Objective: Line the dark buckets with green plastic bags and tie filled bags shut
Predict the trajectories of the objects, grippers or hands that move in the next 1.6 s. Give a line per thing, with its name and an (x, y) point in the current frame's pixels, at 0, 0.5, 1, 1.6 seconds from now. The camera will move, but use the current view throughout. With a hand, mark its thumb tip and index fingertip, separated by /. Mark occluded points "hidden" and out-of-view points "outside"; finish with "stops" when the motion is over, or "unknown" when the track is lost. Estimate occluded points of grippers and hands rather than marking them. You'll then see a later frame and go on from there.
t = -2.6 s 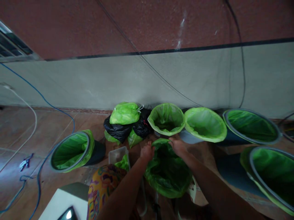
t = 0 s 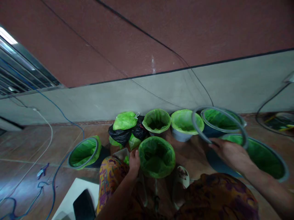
gray plastic bucket rim ring: (220, 128) (154, 159) (161, 155) (158, 157)
left hand: (137, 151)/(138, 151) (136, 151)/(134, 151) (143, 147)/(143, 146) (140, 151)/(140, 148)
right hand: (208, 146)/(207, 143) (162, 172)/(159, 164) (178, 156)/(178, 157) (174, 156)/(174, 158)

